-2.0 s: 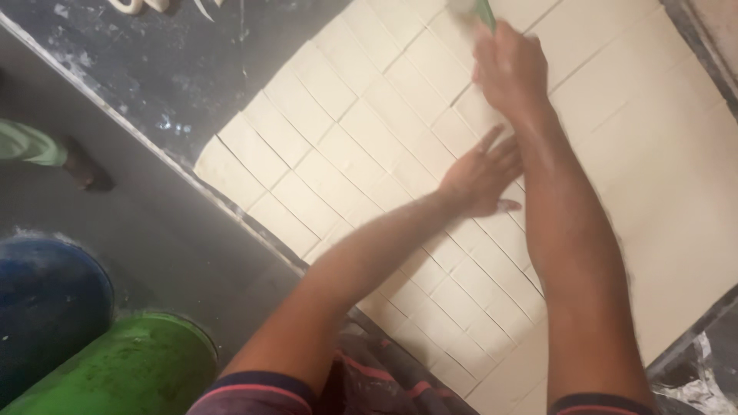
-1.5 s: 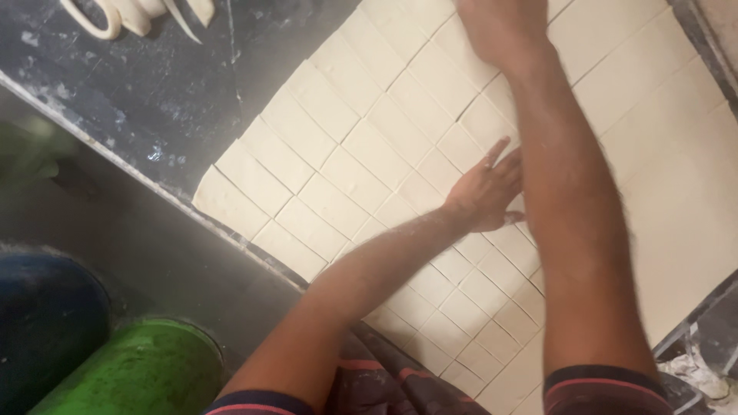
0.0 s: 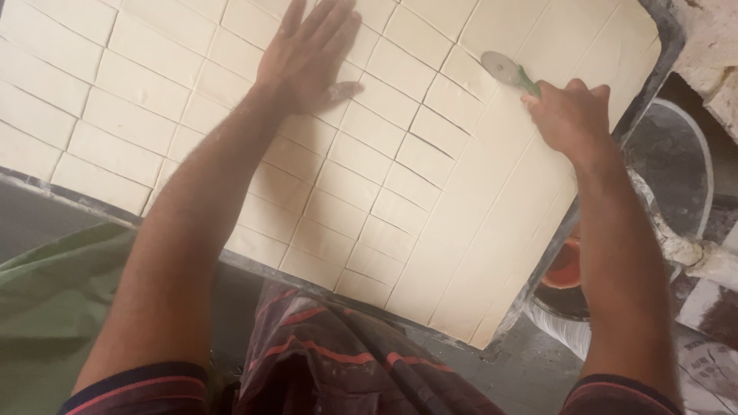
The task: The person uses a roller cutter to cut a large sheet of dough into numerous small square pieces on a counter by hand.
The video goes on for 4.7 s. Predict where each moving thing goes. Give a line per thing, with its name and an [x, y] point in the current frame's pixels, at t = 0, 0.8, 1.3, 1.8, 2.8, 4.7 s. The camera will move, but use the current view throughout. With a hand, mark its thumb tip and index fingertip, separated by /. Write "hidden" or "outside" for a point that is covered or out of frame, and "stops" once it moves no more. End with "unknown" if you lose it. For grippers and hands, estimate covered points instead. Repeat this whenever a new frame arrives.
roller cutter with green handle: [513, 74] outside hidden hidden [498, 22] hidden
left hand: [359, 88]/[352, 14] [375, 60]/outside [351, 58]/[357, 29] [368, 60]/outside [391, 70]/outside [408, 54]/[415, 13]
right hand: [527, 99]/[535, 111] outside outside outside [521, 49]/[534, 58] unknown

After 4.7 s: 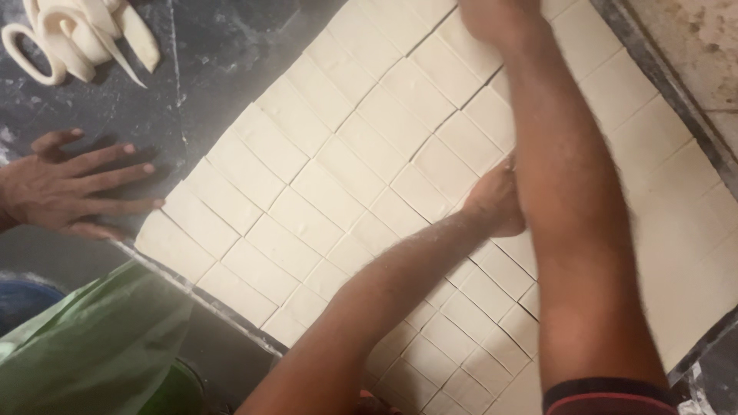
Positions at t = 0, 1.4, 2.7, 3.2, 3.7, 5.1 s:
roller cutter with green handle: hidden [659, 244] hidden hidden hidden [705, 261]
left hand: [533, 213]/[548, 182] [541, 234]/[569, 180] [553, 219]/[561, 190] [553, 226]/[559, 186] [565, 242]/[595, 185] [572, 244]/[605, 188]

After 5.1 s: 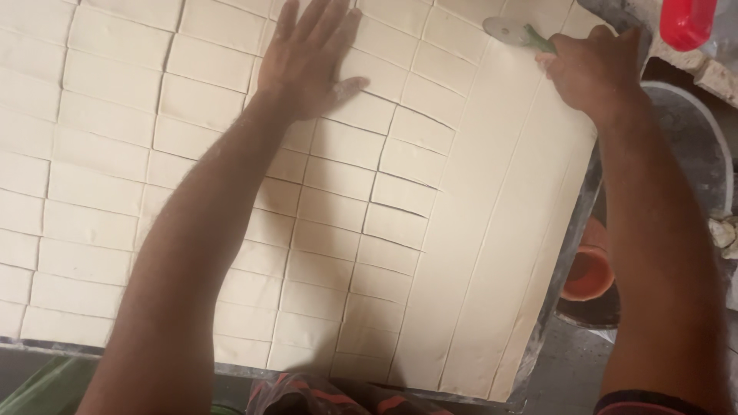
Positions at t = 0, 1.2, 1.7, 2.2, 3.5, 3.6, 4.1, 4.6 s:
roller cutter with green handle: [521, 36] hidden hidden hidden outside outside outside [524, 25]
left hand: [365, 81]/[353, 10] [375, 92]/[376, 66] [366, 98]/[360, 31] [378, 92]/[371, 20] [368, 68]/outside [369, 67]/outside [464, 204]/[446, 141] [466, 225]/[448, 164]

